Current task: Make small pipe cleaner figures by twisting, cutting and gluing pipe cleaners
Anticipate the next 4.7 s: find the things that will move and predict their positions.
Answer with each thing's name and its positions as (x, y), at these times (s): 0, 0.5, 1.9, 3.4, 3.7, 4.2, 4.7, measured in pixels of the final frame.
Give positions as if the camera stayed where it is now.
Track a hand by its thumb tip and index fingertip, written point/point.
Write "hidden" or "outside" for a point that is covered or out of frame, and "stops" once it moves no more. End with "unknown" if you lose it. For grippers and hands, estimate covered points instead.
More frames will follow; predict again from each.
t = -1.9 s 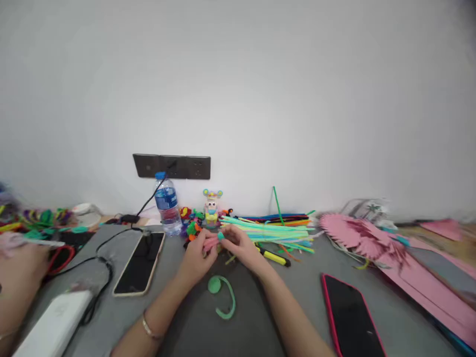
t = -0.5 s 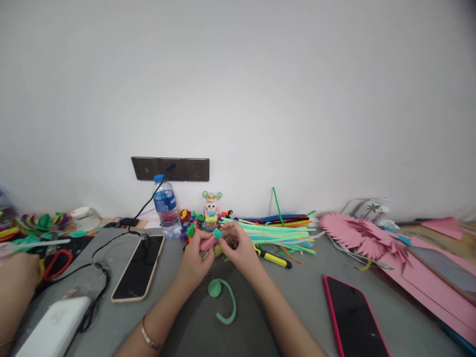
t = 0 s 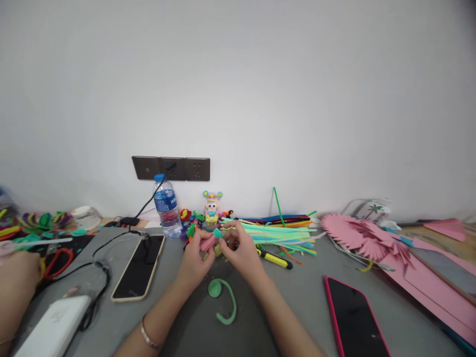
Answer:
right hand: (220, 241)/(223, 231) (220, 241)/(222, 231) (221, 239)/(237, 249) (222, 239)/(237, 249) (222, 239)/(237, 249) (222, 238)/(237, 249) (220, 238)/(228, 243)

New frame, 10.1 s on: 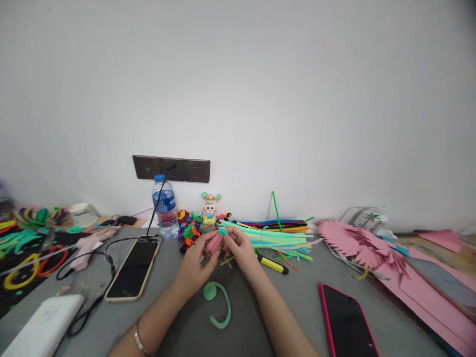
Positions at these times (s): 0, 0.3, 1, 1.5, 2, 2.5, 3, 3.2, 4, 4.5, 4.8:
pink and teal pipe cleaner figure: (217, 239) (217, 239) (207, 236) (210, 240) (211, 240) (211, 240) (210, 241) (210, 240) (212, 242) (217, 239) (217, 240)
left hand: (217, 251)/(219, 233) (216, 251)/(219, 234) (208, 242)/(212, 231) (211, 245)/(215, 233) (211, 246)/(217, 234) (210, 247)/(216, 233) (210, 245)/(215, 232) (210, 245)/(214, 232) (213, 248)/(213, 227) stops

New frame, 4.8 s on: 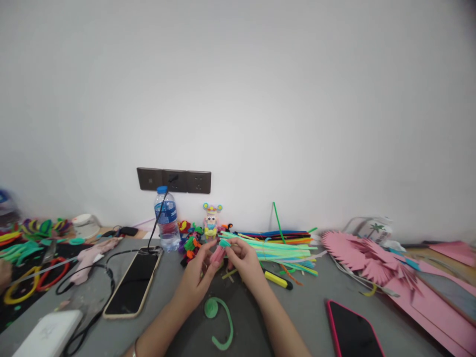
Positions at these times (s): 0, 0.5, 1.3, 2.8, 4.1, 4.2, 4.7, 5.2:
pink and teal pipe cleaner figure: (219, 252) (215, 260) (214, 262) (217, 255) (212, 260) stops
left hand: (216, 261)/(218, 243) (206, 250)/(217, 257) (207, 250)/(215, 262) (221, 267)/(222, 253) (221, 264)/(221, 267) (221, 263)/(221, 267) (221, 264)/(223, 263) (221, 264)/(224, 263)
right hand: (222, 247)/(224, 247) (216, 255)/(218, 254) (217, 258)/(219, 256) (219, 251)/(223, 251) (216, 257)/(215, 256) stops

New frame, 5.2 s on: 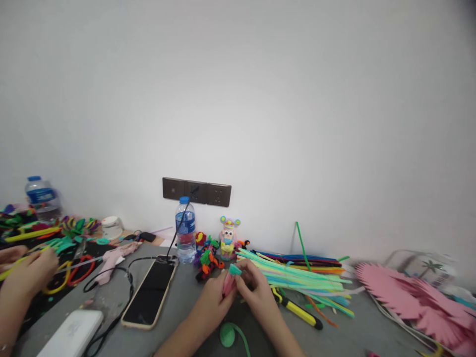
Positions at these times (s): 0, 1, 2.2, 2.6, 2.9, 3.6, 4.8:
left hand: (241, 284)/(243, 283) (242, 287)/(242, 288) (242, 285)/(241, 287) (241, 285)/(240, 289) (241, 284)/(239, 292) (241, 286)/(240, 290) (241, 286)/(238, 293)

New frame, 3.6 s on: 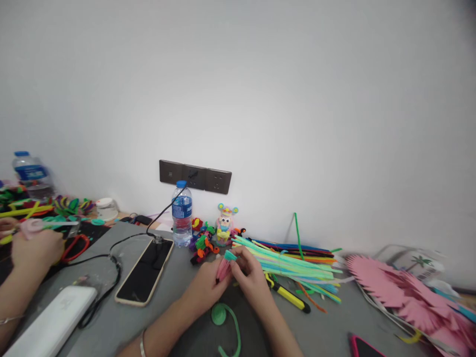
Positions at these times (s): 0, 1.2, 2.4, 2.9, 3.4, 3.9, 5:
pink and teal pipe cleaner figure: (225, 264) (226, 265) (221, 257) (223, 260) (222, 262) (224, 252) (222, 254)
left hand: (234, 270)/(233, 274) (235, 270)/(230, 277) (231, 261)/(230, 266) (232, 264)/(233, 265) (226, 266)/(226, 265) (224, 257)/(220, 241) (222, 248)/(222, 236)
right hand: (229, 260)/(230, 260) (230, 262)/(231, 261) (229, 256)/(227, 255) (236, 250)/(230, 250) (231, 254)/(229, 252) (233, 252)/(234, 253) (229, 257)/(227, 258)

